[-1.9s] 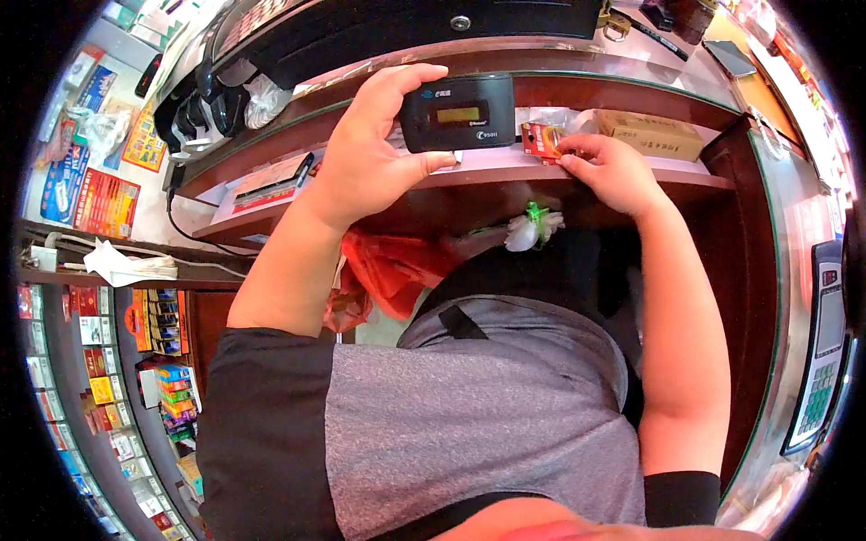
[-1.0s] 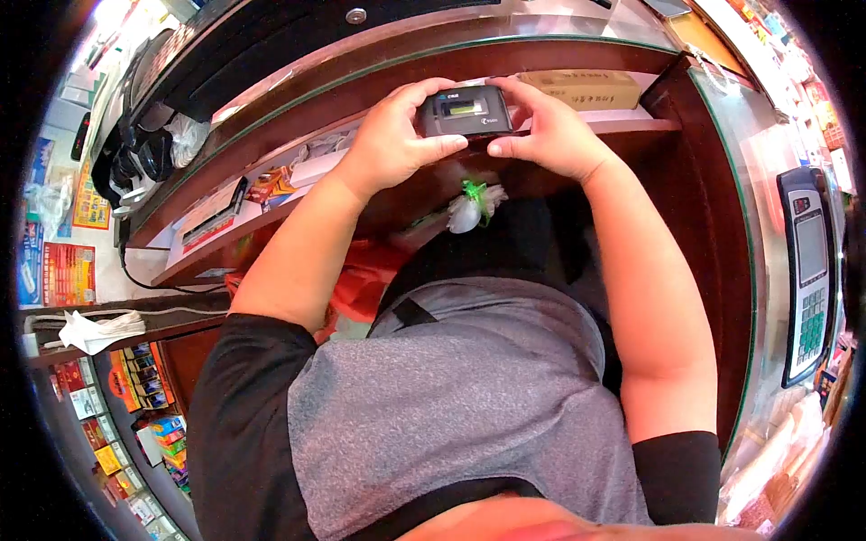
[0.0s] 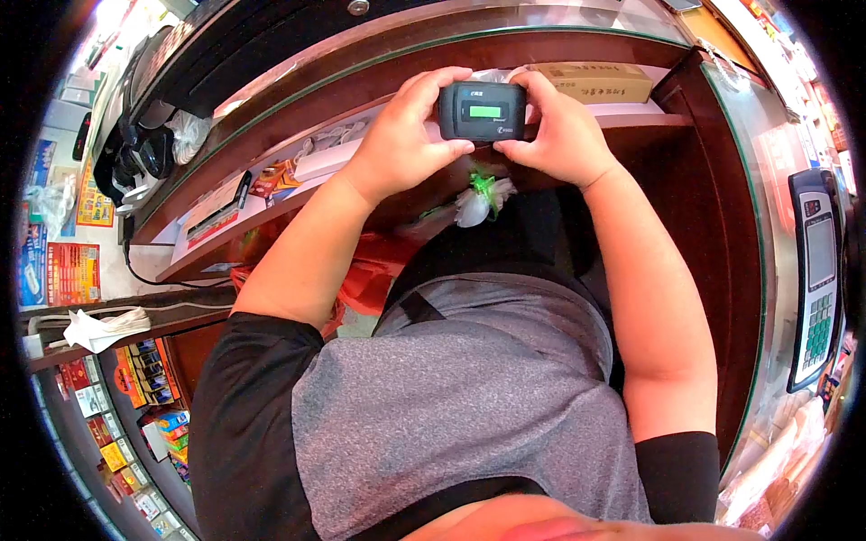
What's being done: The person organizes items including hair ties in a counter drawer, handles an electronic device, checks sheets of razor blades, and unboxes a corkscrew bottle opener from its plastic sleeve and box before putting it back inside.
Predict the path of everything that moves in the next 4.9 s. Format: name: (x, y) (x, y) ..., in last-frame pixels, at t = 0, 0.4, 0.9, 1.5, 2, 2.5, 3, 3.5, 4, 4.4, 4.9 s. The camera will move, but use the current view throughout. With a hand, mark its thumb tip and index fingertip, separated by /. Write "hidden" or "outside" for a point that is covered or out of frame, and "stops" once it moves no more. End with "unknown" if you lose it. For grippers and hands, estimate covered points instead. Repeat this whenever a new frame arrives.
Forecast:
black electronic device with small display: (483, 111) (483, 104) (486, 105) (482, 105) (477, 116) (479, 114) (474, 130) (475, 133) (473, 110) stops
left hand: (464, 146)/(465, 74) (469, 132)/(468, 83) (468, 125)/(467, 84) (467, 146)/(467, 70) (454, 123)/(465, 93) (455, 128)/(460, 96) (449, 135)/(453, 126) (454, 140)/(460, 125) (456, 129)/(465, 85) (451, 116)/(464, 86) (452, 118)/(463, 83)
right hand: (502, 145)/(512, 86) (508, 136)/(513, 78) (499, 135)/(510, 81) (502, 145)/(512, 77) (503, 151)/(506, 87) (503, 149)/(502, 109) (521, 132)/(492, 107) (525, 133)/(493, 107) (505, 132)/(511, 121) (505, 122)/(501, 111) (506, 122)/(498, 109)

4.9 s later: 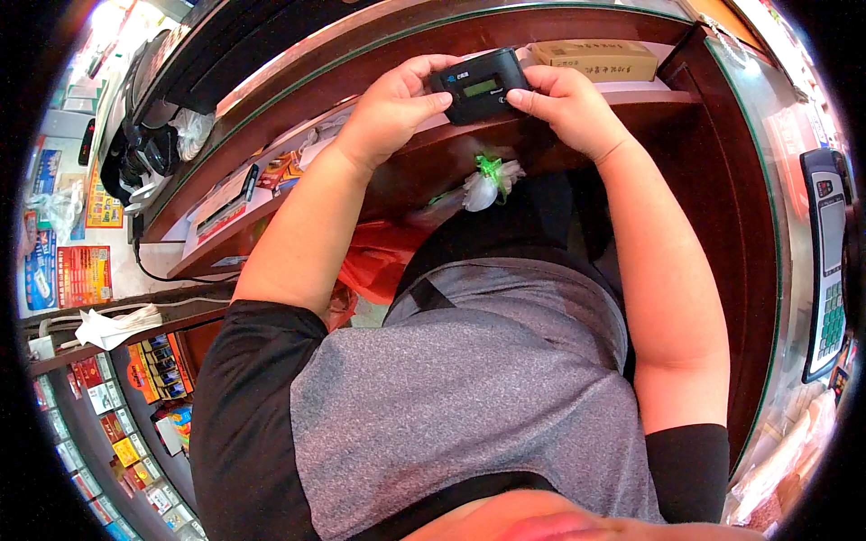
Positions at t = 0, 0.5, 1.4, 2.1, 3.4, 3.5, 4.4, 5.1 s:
black electronic device with small display: (479, 87) (478, 85) (478, 86) (475, 87) (346, 116) (340, 113) (352, 124) (349, 111)
left hand: (451, 99)/(461, 64) (452, 100)/(464, 67) (452, 99)/(463, 67) (451, 97)/(461, 64) (319, 122)/(351, 105) (314, 122)/(346, 105) (327, 122)/(349, 109) (315, 113)/(326, 114)

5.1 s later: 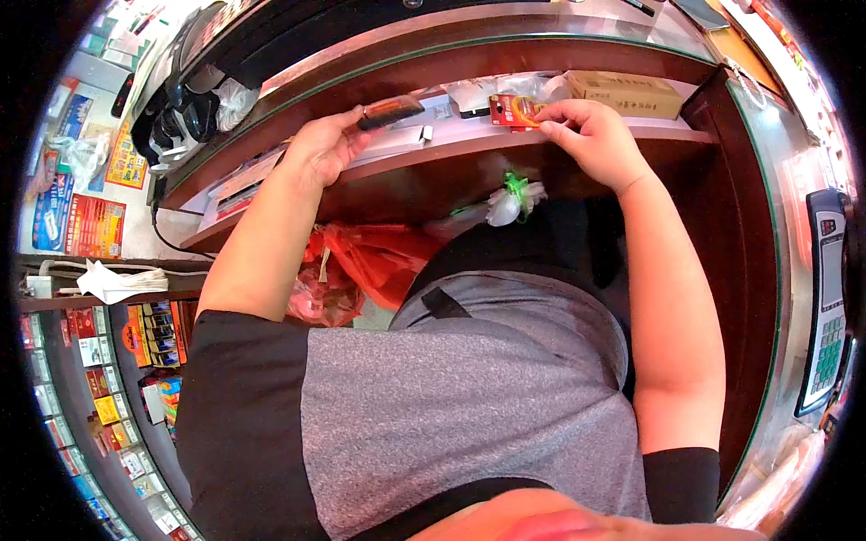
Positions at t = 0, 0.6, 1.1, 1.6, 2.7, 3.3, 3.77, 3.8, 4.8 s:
black electronic device with small display: (390, 112) (406, 123) (423, 105) stops
folding Gillette razor blade card: (248, 180) (248, 180) (248, 180) (248, 180) (253, 172) (297, 176) (692, 184) (714, 185) (672, 260)
left hand: (359, 107)/(369, 111) (374, 109)/(388, 109) (391, 119)/(394, 124) (413, 181)/(412, 148) (249, 184)/(250, 165) (285, 180)/(299, 158) (636, 223)/(683, 189) (657, 225)/(704, 181) (635, 339)/(673, 236)
right hand: (543, 128)/(544, 120) (543, 130)/(542, 121) (542, 130)/(543, 121) (541, 132)/(547, 124) (544, 125)/(552, 123) (545, 132)/(553, 127) (704, 215)/(687, 150) (715, 222)/(704, 153) (632, 290)/(673, 247)

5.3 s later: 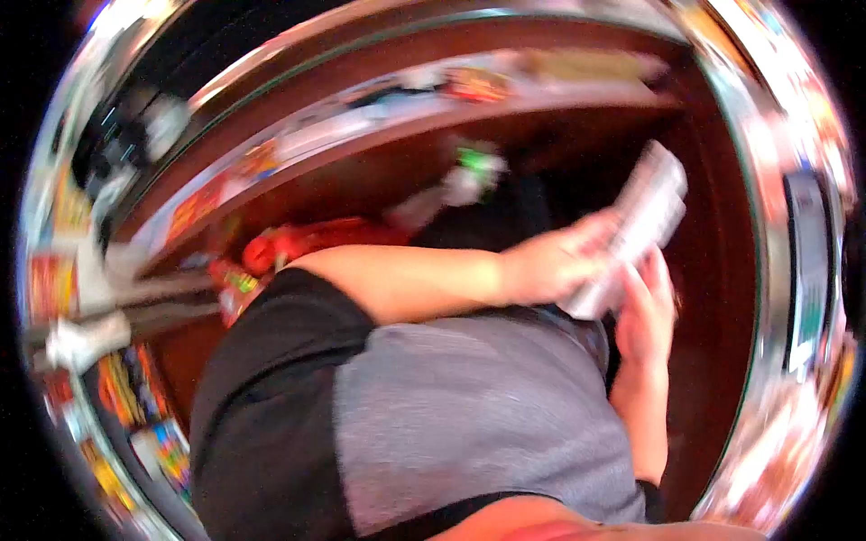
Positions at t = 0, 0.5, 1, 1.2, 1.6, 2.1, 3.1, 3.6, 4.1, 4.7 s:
folding Gillette razor blade card: (629, 233) (601, 213) (612, 230) (612, 236) (617, 247) (589, 233) (585, 210) (577, 231) (575, 237) (570, 243)
left hand: (615, 265)/(631, 222) (570, 288)/(589, 208) (536, 275)/(552, 158) (517, 274)/(557, 179) (531, 225)/(561, 183) (513, 185)/(534, 166) (534, 118)/(581, 146) (551, 142)/(595, 173) (557, 155)/(590, 185) (551, 160)/(580, 193)
right hand: (623, 269)/(635, 233) (551, 251)/(604, 214) (641, 283)/(621, 224) (631, 303)/(615, 234) (620, 312)/(611, 247) (634, 276)/(624, 243) (665, 284)/(718, 238) (554, 259)/(573, 204) (535, 264)/(555, 207) (568, 250)/(589, 208)

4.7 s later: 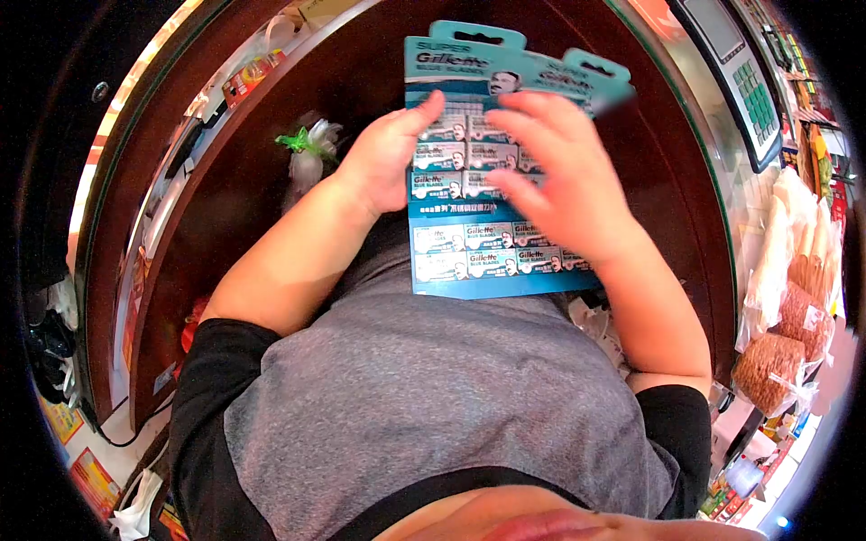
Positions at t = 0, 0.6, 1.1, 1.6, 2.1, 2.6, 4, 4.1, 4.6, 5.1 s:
folding Gillette razor blade card: (506, 169) (501, 182) (507, 165) (507, 166) (507, 163) (508, 165) (514, 155) (515, 151) (505, 144) (495, 151)
left hand: (438, 89)/(485, 108) (446, 99)/(487, 108) (430, 77)/(487, 96) (430, 74)/(489, 95) (425, 72)/(481, 90) (424, 76)/(480, 93) (408, 72)/(487, 104) (434, 93)/(478, 102) (439, 132)/(448, 93) (437, 146)/(442, 96)
right hand: (504, 175)/(506, 120) (553, 198)/(567, 129) (553, 195)/(564, 134) (553, 200)/(561, 141) (590, 156)/(608, 120) (599, 140)/(597, 108) (592, 171)/(599, 149) (593, 171)/(599, 147) (593, 186)/(605, 129) (543, 196)/(579, 125)

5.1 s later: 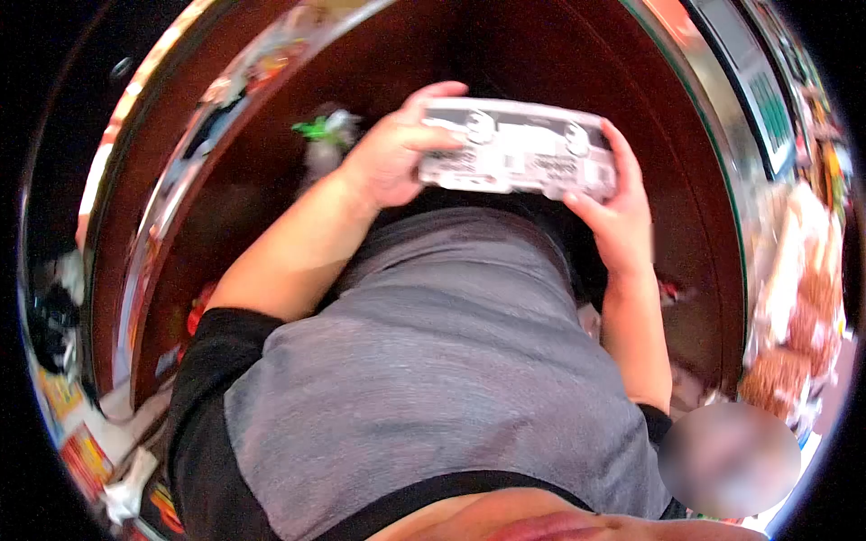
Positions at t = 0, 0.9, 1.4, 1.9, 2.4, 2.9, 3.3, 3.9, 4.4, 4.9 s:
folding Gillette razor blade card: (517, 149) (486, 137) (365, 169) (132, 321) (154, 330) (148, 321) (145, 324) (145, 324) hidden hidden
small long white box: hidden (240, 182) (240, 182) (240, 182) (240, 182) (240, 182) (246, 181) (473, 129) (541, 165) (529, 160)
left hand: (460, 139)/(465, 91) (483, 238)/(441, 114) (311, 288)/(285, 240) (140, 415)/(119, 386) (153, 401)/(139, 372) (159, 324)/(151, 288) (232, 224)/(222, 188) (436, 158)/(444, 95) (518, 188)/(535, 133) (512, 183)/(515, 128)
right hand: (563, 195)/(600, 126) (606, 184)/(591, 115) (579, 157)/(525, 60) (454, 111)/(419, 54) (459, 111)/(429, 54) (456, 111)/(428, 54) (460, 115)/(430, 56) (586, 132)/(539, 77) (634, 172)/(632, 166) (618, 195)/(624, 188)

